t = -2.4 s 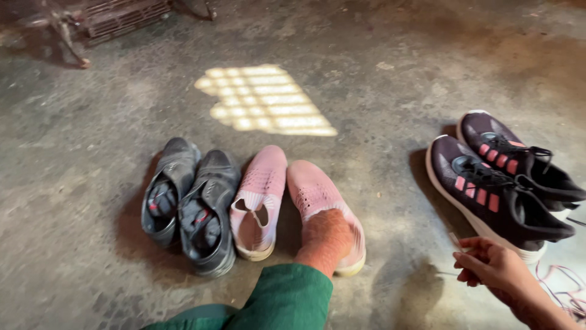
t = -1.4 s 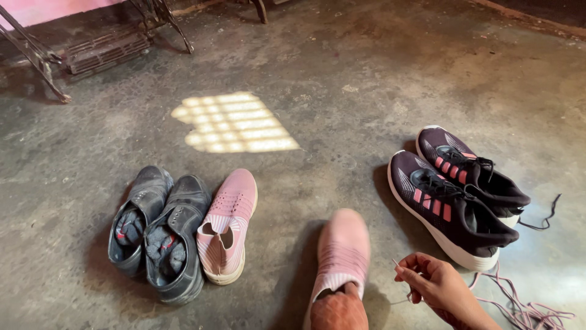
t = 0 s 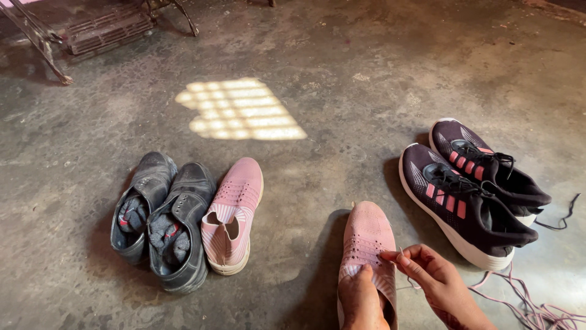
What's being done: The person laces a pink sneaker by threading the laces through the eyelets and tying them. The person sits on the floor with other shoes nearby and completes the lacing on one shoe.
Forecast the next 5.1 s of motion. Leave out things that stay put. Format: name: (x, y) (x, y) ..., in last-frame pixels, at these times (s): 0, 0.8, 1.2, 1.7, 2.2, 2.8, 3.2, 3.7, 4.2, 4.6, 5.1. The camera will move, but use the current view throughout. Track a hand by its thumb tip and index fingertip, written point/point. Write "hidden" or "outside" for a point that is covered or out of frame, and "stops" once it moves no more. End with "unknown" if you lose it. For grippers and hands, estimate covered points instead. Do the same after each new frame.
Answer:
pink knit sneaker: (368, 257) (368, 255) (368, 254) (369, 253) (386, 266) stops
pink shoelace: (403, 258) (388, 266) (388, 267) (402, 254) (412, 266) (382, 249) (394, 253) (413, 233) (403, 214) (423, 263) (433, 238)
left hand: (366, 264)/(371, 258) (363, 265)/(369, 268) (364, 264)/(368, 269) (369, 263)/(369, 261) (422, 292)/(422, 293) (377, 241)/(376, 242) (369, 232)/(365, 233) (351, 213)/(340, 207) (252, 176)/(243, 171) (396, 250)/(393, 248) (364, 229)/(355, 230)
right hand: (407, 259)/(399, 261) (389, 269)/(395, 267) (391, 270)/(391, 261) (402, 256)/(406, 253) (406, 258)/(411, 257) (389, 257)/(388, 254) (400, 259)/(400, 256) (479, 254)/(481, 252) (565, 253)/(571, 249) (452, 277)/(451, 269) (522, 262)/(521, 259)

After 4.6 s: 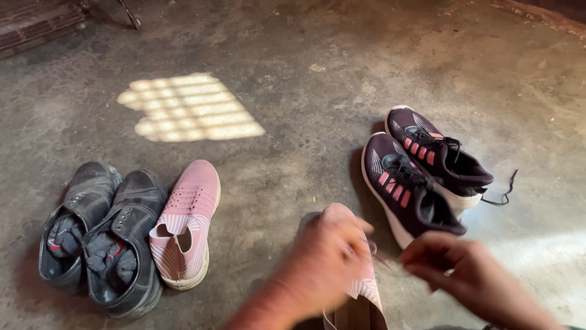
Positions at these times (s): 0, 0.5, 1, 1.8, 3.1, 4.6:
pink knit sneaker: (360, 280) (360, 280) (360, 280) (360, 280) (348, 267) (353, 270)
pink shoelace: (386, 262) (396, 233) (404, 218) (372, 243) (405, 218) (408, 222)
left hand: (357, 254)/(354, 252) (326, 232)/(317, 233) (315, 212)/(305, 213) (363, 234)/(357, 232) (324, 252)/(332, 238) (334, 261)/(339, 243)
right hand: (416, 271)/(415, 263) (479, 248)/(479, 245) (522, 223)/(523, 224) (382, 256)/(379, 243) (364, 249)/(363, 241) (367, 253)/(367, 255)

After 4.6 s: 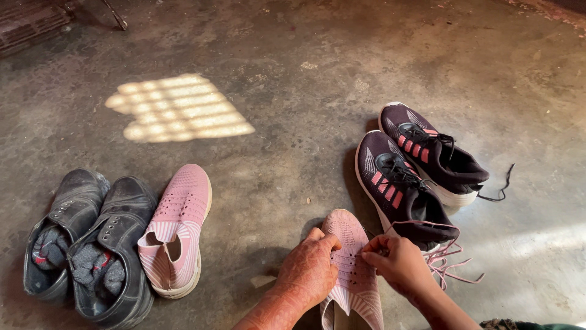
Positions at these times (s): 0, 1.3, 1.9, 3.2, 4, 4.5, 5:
pink knit sneaker: (352, 275) (352, 273) (357, 277) (367, 274) (359, 288) stops
pink shoelace: (407, 223) (403, 224) (408, 225) (411, 223) (406, 225) (405, 224) (372, 254)
left hand: (332, 267)/(337, 248) (335, 268)/(347, 252) (343, 268)/(338, 242) (351, 258)/(350, 240) (350, 248)/(349, 242) (351, 253)/(348, 250) (331, 231)/(331, 237)
right hand: (366, 256)/(366, 258) (364, 255)/(362, 256) (367, 266)/(368, 262) (367, 244)/(368, 244) (359, 255)/(357, 253) (360, 253)/(359, 252) (370, 262)/(372, 254)

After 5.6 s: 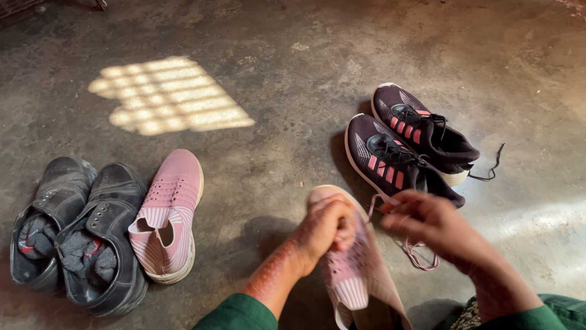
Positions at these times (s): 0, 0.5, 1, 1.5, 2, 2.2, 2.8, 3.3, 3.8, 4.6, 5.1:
pink knit sneaker: (355, 261) (367, 277) (370, 270) (370, 292) stops
pink shoelace: (374, 204) (366, 235) (333, 230) (373, 237) (404, 219) (396, 226) (384, 232) (386, 242) (391, 207) (410, 221) (357, 237)
left hand: (342, 210)/(345, 221) (355, 215)/(356, 223) (300, 186)/(299, 190) (350, 245)/(354, 237) (358, 229)/(350, 223) (350, 211)/(342, 214) (324, 195)/(321, 197) (377, 247)/(380, 234) (324, 215)/(312, 222) (331, 218)/(337, 208) (333, 220)/(336, 213)
right hand: (388, 225)/(384, 212) (359, 256)/(372, 228) (375, 255)/(390, 243) (389, 240)/(387, 232) (455, 188)/(457, 177) (437, 204)/(440, 196) (475, 218)/(478, 212) (397, 238)/(394, 227) (490, 213)/(489, 209) unknown

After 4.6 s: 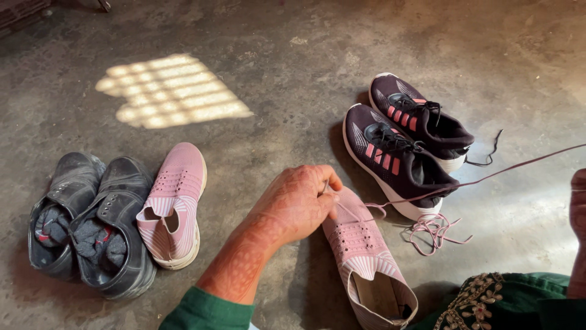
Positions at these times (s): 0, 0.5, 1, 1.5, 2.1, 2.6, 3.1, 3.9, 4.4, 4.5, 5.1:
pink knit sneaker: (364, 258) (364, 258) (364, 258) (364, 258) (364, 258) (364, 258) (338, 236) (342, 241) (345, 242) stops
pink shoelace: (403, 201) (354, 218) (340, 225) (358, 208) (343, 211) (362, 201) (358, 206) (350, 208) (346, 208) (345, 209) (331, 216)
left hand: (328, 200)/(335, 191) (330, 202)/(333, 195) (319, 222)/(322, 219) (313, 197)/(307, 203) (338, 211)/(331, 209) (321, 233)/(317, 234) (320, 237)/(317, 237) (323, 234)/(319, 235) (326, 233)/(324, 235) (326, 233)/(323, 237) (305, 201)/(308, 211)

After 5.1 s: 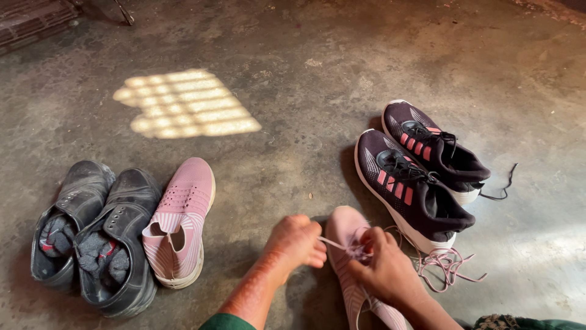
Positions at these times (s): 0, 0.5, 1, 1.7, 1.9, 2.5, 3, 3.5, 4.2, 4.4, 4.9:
pink shoelace: (341, 246) (326, 243) (347, 245) (349, 246) (352, 246) (361, 256) (367, 252) (359, 249) (356, 252) (360, 252) (364, 255)
black sneaker with pink stripes: (433, 149) (433, 149) (433, 149) (433, 149) (433, 149) (433, 149) (433, 149) (425, 137) (426, 157) (441, 174) (466, 180)
left hand: (314, 228)/(317, 238) (288, 198)/(289, 210) (330, 246)/(321, 247) (317, 241)/(313, 228) (333, 249)/(328, 245) (322, 248)/(319, 248) (321, 246)/(318, 243) (319, 246)/(320, 246) (321, 250)/(321, 250) stops
right hand: (350, 262)/(365, 239) (354, 255)/(371, 237) (361, 259)/(370, 242) (371, 251)/(375, 247) (372, 248)/(377, 250) (381, 265)/(388, 263) (420, 230)/(429, 216) (427, 167)/(437, 175) (433, 168)/(428, 156) (438, 193)/(442, 181) (457, 202)/(473, 189)

